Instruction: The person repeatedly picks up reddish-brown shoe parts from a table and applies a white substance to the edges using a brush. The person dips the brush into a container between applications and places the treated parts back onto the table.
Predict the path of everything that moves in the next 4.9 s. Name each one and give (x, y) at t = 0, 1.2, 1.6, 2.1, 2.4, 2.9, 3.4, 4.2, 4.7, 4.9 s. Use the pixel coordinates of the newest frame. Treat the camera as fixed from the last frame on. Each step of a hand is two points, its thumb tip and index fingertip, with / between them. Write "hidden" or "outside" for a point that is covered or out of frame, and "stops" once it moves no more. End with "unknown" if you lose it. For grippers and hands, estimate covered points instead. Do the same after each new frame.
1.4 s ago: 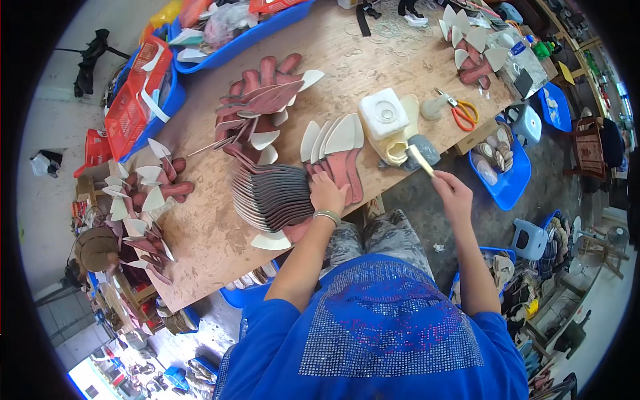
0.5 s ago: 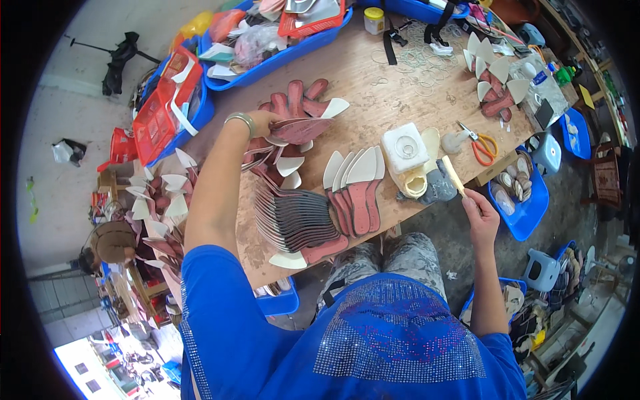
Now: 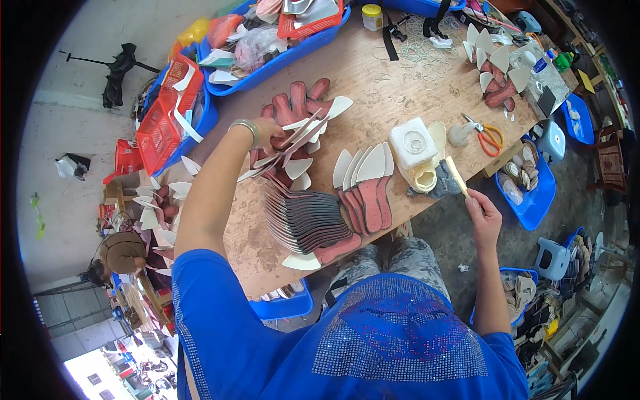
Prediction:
cream-handled glue brush: (458, 178) (437, 181) (438, 198) (422, 167) (379, 200) (377, 201) (399, 167) (369, 235) (343, 245) (332, 241)
reddish-brown insole with white toe: (294, 146) (359, 231) (379, 219) (377, 221) (368, 229) (349, 230) (338, 232) (322, 224) (329, 231) (329, 232)
left hand: (268, 158)/(280, 137) (361, 243)/(375, 231) (386, 234)/(395, 225) (383, 238)/(394, 232) (373, 244)/(385, 239) (351, 244)/(367, 239) (337, 245)/(356, 238) (327, 252)/(294, 235) (324, 259)/(298, 243) (324, 262)/(299, 247)
right hand: (468, 201)/(469, 193) (439, 185)/(441, 183) (449, 209)/(451, 207) (431, 182)/(431, 179) (396, 206)/(393, 201) (400, 211)/(395, 206) (412, 180)/(411, 173) (395, 244)/(391, 240) (370, 255)/(365, 250) (360, 253)/(356, 248)

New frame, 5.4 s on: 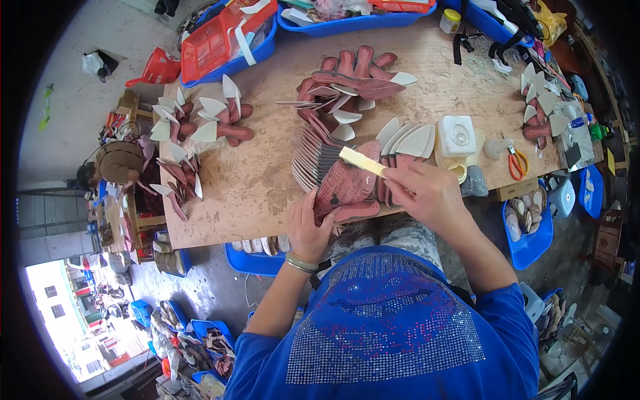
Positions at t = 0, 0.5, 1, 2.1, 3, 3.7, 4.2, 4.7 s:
cream-handled glue brush: (370, 166) (353, 138) (322, 150) (339, 174) (385, 169) (501, 191) (492, 193) (468, 179)
reddish-brown insole with white toe: (345, 184) (305, 186) (234, 169) (243, 129) (226, 128) (231, 129) stops
reddish-brown insole with white toe: (358, 85) (358, 85) (358, 85) (358, 85) (358, 85) (358, 85) (363, 65) (370, 108)
left hand: (333, 212)/(315, 188) (298, 217)/(275, 195) (239, 180)/(234, 175) (240, 137)/(235, 126) (236, 133)/(229, 125) (403, 158)/(400, 141) (355, 68)/(347, 62) (350, 79)/(367, 108)
right hand: (394, 183)/(394, 176) (363, 147)/(367, 145) (334, 156)/(336, 152) (348, 186)/(352, 178) (397, 186)/(399, 181) (505, 209)/(504, 202) (499, 208)/(498, 204) (473, 189)/(473, 189)

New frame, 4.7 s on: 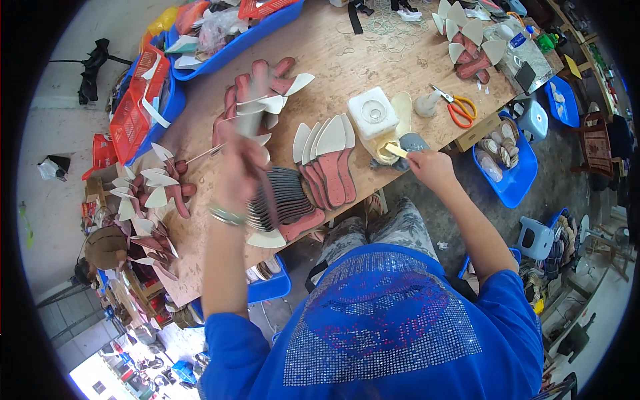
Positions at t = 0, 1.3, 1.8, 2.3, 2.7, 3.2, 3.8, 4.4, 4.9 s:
cream-handled glue brush: (402, 153) (356, 164) (303, 202) (315, 179) (320, 185) (346, 169) (352, 177) (396, 153) (384, 175)
reddish-brown insole with white toe: (252, 140) (324, 206) (313, 214) (298, 216) (289, 215) (282, 216) (264, 203) (301, 196) (299, 190)
left hand: (220, 125)/(250, 141) (330, 215)/(341, 208) (319, 225)/(327, 218) (304, 224)/(313, 217) (296, 224)/(308, 218) (287, 225)/(303, 223) (270, 230)/(236, 211) (298, 227)/(277, 206) (299, 219)/(274, 198)
right hand: (411, 161)/(413, 160) (376, 178)/(374, 171) (330, 211)/(320, 205) (340, 191)/(329, 183) (343, 195)/(337, 190) (362, 177)/(361, 172) (374, 189)/(372, 179) (406, 157)/(409, 157) (400, 187)/(398, 180)

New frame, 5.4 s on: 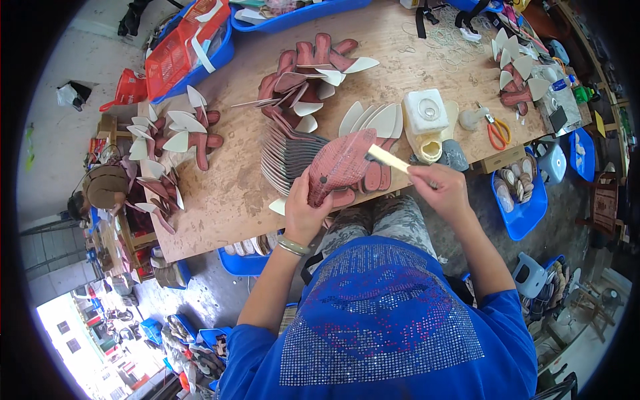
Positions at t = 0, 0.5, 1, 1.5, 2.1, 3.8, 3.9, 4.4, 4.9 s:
cream-handled glue brush: (395, 163) (384, 146) (398, 143) (386, 138) (353, 156) (269, 184) (259, 188) (257, 142) (304, 145)
reddish-brown insole with white toe: (338, 166) (341, 174) (338, 174) (334, 179) (323, 186) (245, 190) (239, 192) (200, 183) (211, 145)
left hand: (330, 195)/(311, 165) (327, 199)/(315, 170) (326, 204)/(311, 176) (322, 207)/(305, 181) (316, 211)/(296, 186) (271, 205)/(223, 191) (266, 206)/(219, 191) (212, 185)/(212, 180) (217, 147)/(218, 148)
right hand: (414, 178)/(413, 170) (403, 164)/(402, 155) (412, 154)/(412, 149) (399, 155)/(401, 152) (372, 170)/(378, 167) (290, 197)/(281, 187) (279, 199)/(270, 190) (274, 157)/(273, 147) (316, 162)/(316, 151)

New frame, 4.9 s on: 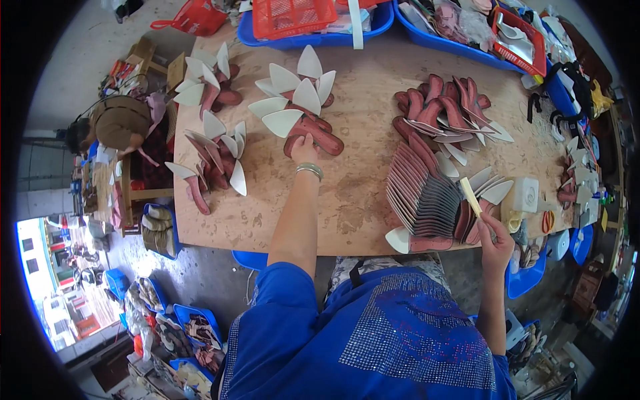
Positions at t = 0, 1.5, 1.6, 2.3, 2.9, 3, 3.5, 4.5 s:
cream-handled glue brush: (473, 202) (551, 244) (551, 246) (544, 267) (524, 242) (521, 239) (516, 229) (520, 229)
reddish-brown insole with white toe: hidden (452, 106) (452, 106) (448, 101) (469, 33) (494, 68) (482, 231) (512, 242)
left hand: (308, 133)/(307, 133) (491, 167)/(489, 156) (493, 165)/(492, 155) (444, 94)/(451, 97) (465, 43)/(457, 39) (493, 77)/(481, 74) (485, 247)/(483, 247) (511, 258)/(511, 258)
right hand: (482, 224)/(484, 214) (551, 259)/(549, 251) (550, 260)/(548, 253) (543, 279)/(542, 274) (525, 257)/(526, 253) (522, 251)/(522, 249) (518, 237)/(518, 239) (523, 243)/(525, 237)

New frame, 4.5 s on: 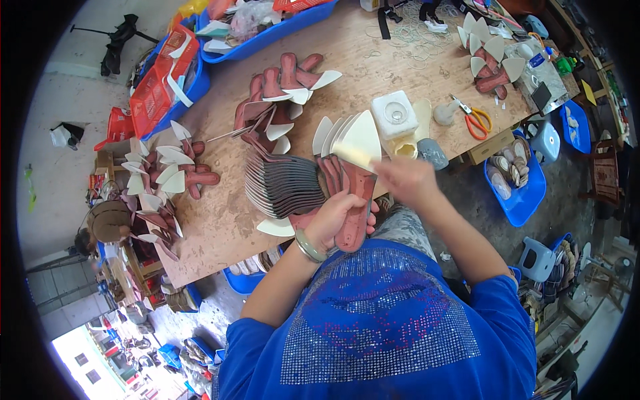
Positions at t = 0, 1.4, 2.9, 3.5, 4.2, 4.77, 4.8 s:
cream-handled glue brush: (362, 160) (417, 159) (369, 164) (369, 155) (361, 149) (329, 177) (330, 165)
reddish-brown insole with white toe: (358, 180) (340, 170) (330, 178) (330, 181) (313, 184) (289, 187) (289, 187)
left hand: (361, 199)/(374, 198) (333, 203)/(305, 170) (322, 207)/(300, 184) (321, 208)/(302, 188) (307, 215)/(282, 197) (294, 220)/(266, 204) (294, 220)/(266, 205)
right hand: (383, 172)/(378, 165) (427, 168)/(428, 167) (390, 181)/(388, 171) (385, 169)/(386, 163) (376, 162)/(377, 155) (356, 183)/(351, 173) (355, 180)/(350, 169)

